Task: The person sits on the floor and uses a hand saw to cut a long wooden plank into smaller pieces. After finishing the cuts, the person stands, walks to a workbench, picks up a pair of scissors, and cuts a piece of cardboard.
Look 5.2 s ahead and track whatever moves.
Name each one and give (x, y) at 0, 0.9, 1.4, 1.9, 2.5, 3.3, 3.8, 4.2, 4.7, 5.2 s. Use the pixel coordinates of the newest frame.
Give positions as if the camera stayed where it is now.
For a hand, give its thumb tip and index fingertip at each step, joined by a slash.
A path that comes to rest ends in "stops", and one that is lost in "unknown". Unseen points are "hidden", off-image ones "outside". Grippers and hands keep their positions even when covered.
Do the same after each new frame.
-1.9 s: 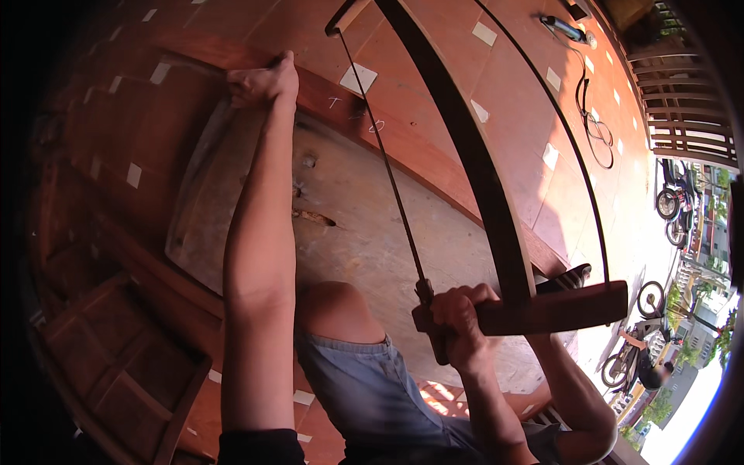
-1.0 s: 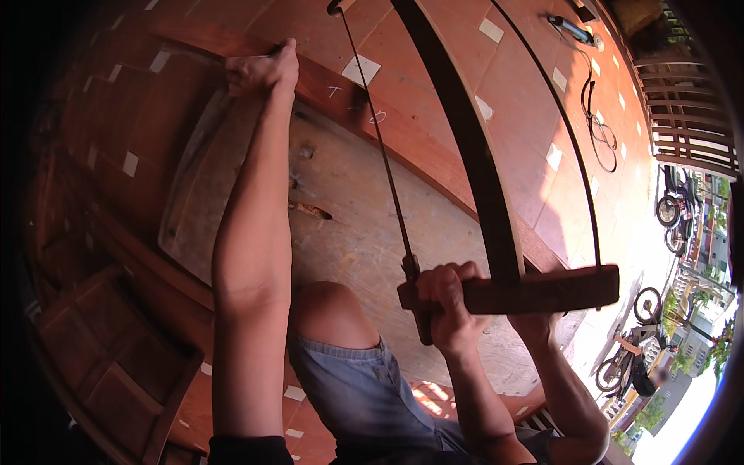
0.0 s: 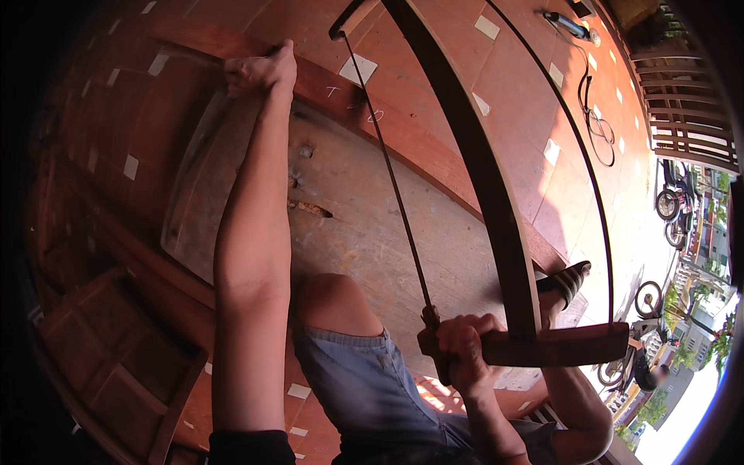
wooden bow saw: (482, 163) (469, 125) (493, 185) (489, 174) (481, 155) (622, 126) (650, 185) (656, 180) (667, 201) (674, 207)
long reddish wooden plank: (370, 116) (377, 114) (375, 115) (374, 114) (372, 114) (374, 119) (361, 117) (356, 95) hidden (512, 193)
left hand: (290, 41)/(232, 67) (300, 38)/(240, 63) (297, 40)/(236, 65) (295, 41)/(234, 65) (292, 42)/(233, 68) (295, 42)/(228, 65) (339, 72)/(313, 96) (284, 20)/(290, 27) unknown
right hand: (468, 331)/(468, 344) (445, 231)/(445, 255) (473, 361)/(472, 372) (476, 349)/(476, 361) (461, 303)/(463, 315) (621, 274)/(612, 291) (651, 253)/(650, 268) (660, 241)/(659, 255) (663, 241)/(664, 253) (666, 230)/(663, 233)

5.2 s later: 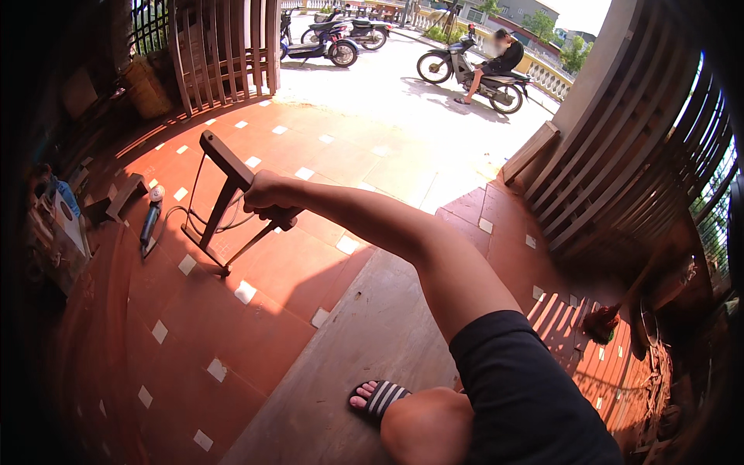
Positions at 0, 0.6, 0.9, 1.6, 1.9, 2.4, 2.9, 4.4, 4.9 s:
wooden bow saw: (221, 207) (204, 217) (192, 239) (189, 244) (195, 253) (189, 251) (196, 264) (205, 445) (208, 450)
long reddish wooden plank: (250, 401) (267, 407) (269, 413) (252, 428) (248, 438) (250, 439) (243, 442) (232, 457) (231, 459)
left hand: outside/(128, 460) (259, 446)/(236, 433) (273, 431)/(251, 420) (277, 418)/(259, 405) (278, 422)/(258, 410) (250, 458)/(231, 448) outside/(205, 461) outside/(211, 464) outside/(211, 464)
right hand: (249, 209)/(255, 209) (230, 218)/(235, 215) (221, 238)/(226, 232) (226, 218)/(233, 210) (236, 215)/(242, 210) (230, 222)/(238, 218) (242, 242)/(254, 241) outside outside

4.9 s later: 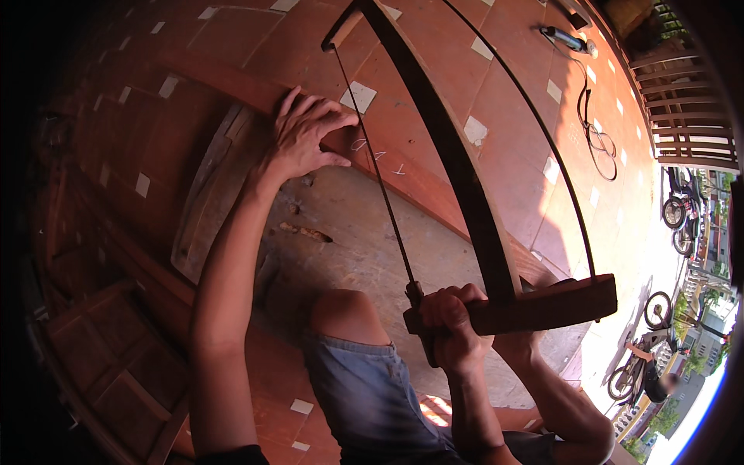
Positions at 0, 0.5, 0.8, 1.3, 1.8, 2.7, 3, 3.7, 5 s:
wooden bow saw: (459, 157) (457, 156) (453, 150) (459, 166) (468, 180) (477, 198) (450, 136) (455, 151) (450, 152)
left hand: (344, 162)/(353, 121) (345, 162)/(352, 120) (345, 160)/(353, 121) (343, 161)/(350, 122) (343, 161)/(350, 122) (288, 76)/(240, 96) (289, 78)/(246, 98) (287, 78)/(241, 101) (288, 75)/(240, 95)
right hand: (450, 295)/(457, 318) (445, 292)/(452, 312) (443, 285)/(449, 302) (447, 301)/(456, 324) (459, 337)/(461, 347) (469, 374)/(471, 386) (425, 219)/(430, 246) (432, 249)/(435, 271) (433, 265)/(436, 286)

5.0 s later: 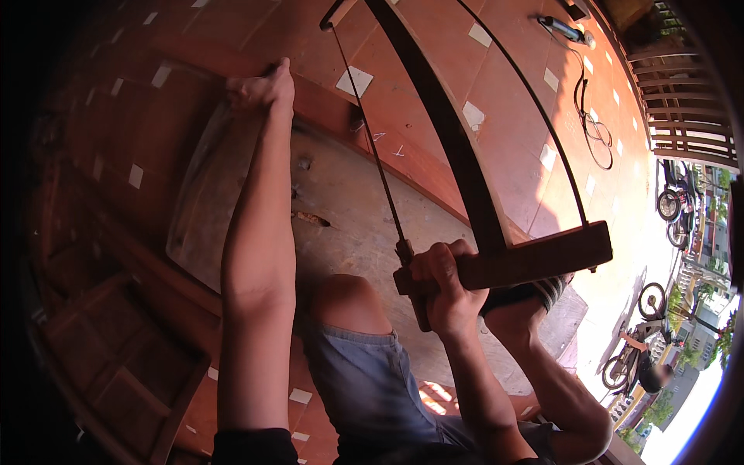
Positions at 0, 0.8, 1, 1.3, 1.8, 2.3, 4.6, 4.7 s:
wooden bow saw: (453, 134) (485, 198) (461, 153) (457, 144) (449, 110) (456, 136) (634, 134) (637, 132)
long reddish wooden plank: (370, 135) (372, 133) (368, 135) (370, 134) (376, 135) (372, 134) (377, 154) (377, 151)
left hand: (286, 59)/(237, 79) (287, 59)/(236, 82) (284, 64)/(235, 85) (284, 61)/(237, 83) (293, 58)/(241, 82) (290, 60)/(236, 83) (366, 170)/(373, 127) (362, 169)/(370, 128)
right hand: (436, 247)/(439, 268) (479, 376)/(476, 387) (445, 272)/(448, 294) (441, 257)/(442, 277) (421, 190)/(422, 209) (436, 242)/(436, 262) (658, 194)/(661, 206) (658, 198)/(661, 210)

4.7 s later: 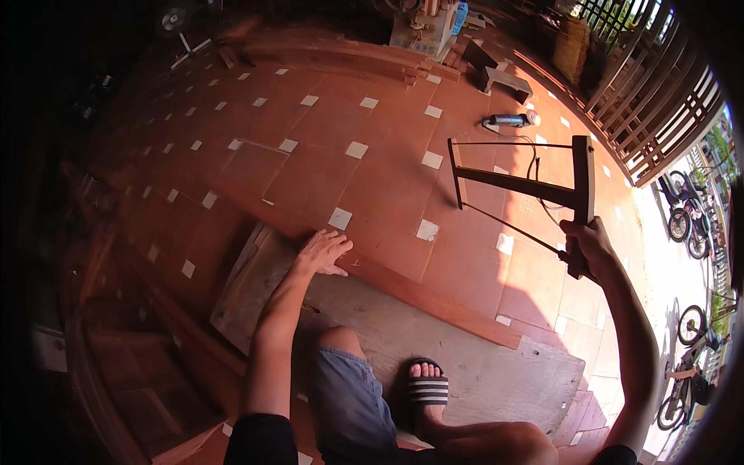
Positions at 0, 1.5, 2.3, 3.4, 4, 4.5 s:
wooden bow saw: (520, 186) (523, 154) (457, 171) (370, 190) (346, 213) (345, 216)
long reddish wooden plank: (352, 263) (317, 227) (303, 218) (307, 226) stops
left hand: (343, 275)/(346, 247) (324, 250)/(301, 238) (313, 235)/(293, 230) (315, 241)/(296, 232) (318, 245)/(300, 221) (315, 246)/(299, 219)
right hand: (563, 226)/(572, 234) (552, 248)/(550, 259) (511, 263)/(518, 273) (392, 280)/(401, 291) (358, 290)/(370, 302) (356, 291)/(368, 302)

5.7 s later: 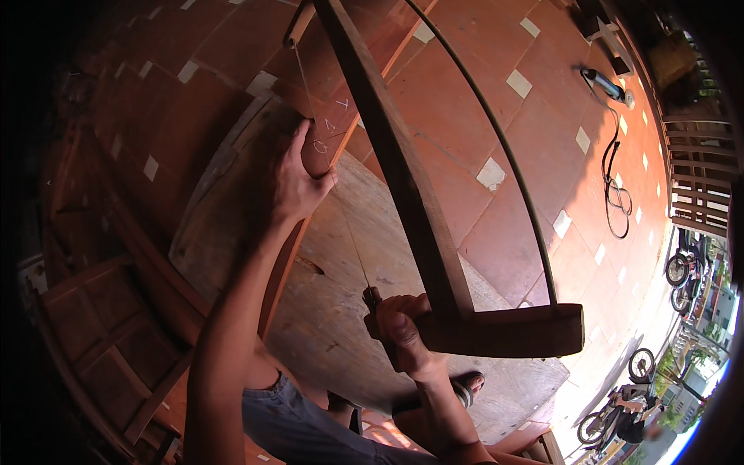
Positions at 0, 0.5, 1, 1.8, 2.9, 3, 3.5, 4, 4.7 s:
wooden bow saw: (407, 174) (403, 159) (393, 137) (404, 151) (395, 126) (400, 156) (380, 113) (431, 208) outside
long reddish wooden plank: (323, 144) (322, 145) (322, 145) (321, 145) (324, 143) (317, 145) (323, 146) (322, 144) (322, 181)
left hand: (331, 170)/(307, 118) (332, 170)/(306, 118) (336, 168)/(304, 121) (331, 168)/(308, 121) (336, 165)/(308, 118) (331, 168)/(302, 121) (338, 166)/(307, 119) (335, 165)/(306, 121) (351, 166)/(325, 114)
right hand: (393, 317)/(405, 328) (388, 295)/(392, 308) (382, 250)/(374, 276) (393, 293)/(381, 306) (377, 239)/(380, 256) (388, 280)/(380, 300) (365, 211)/(370, 231) (420, 371)/(427, 378) (366, 51)/(399, 71)

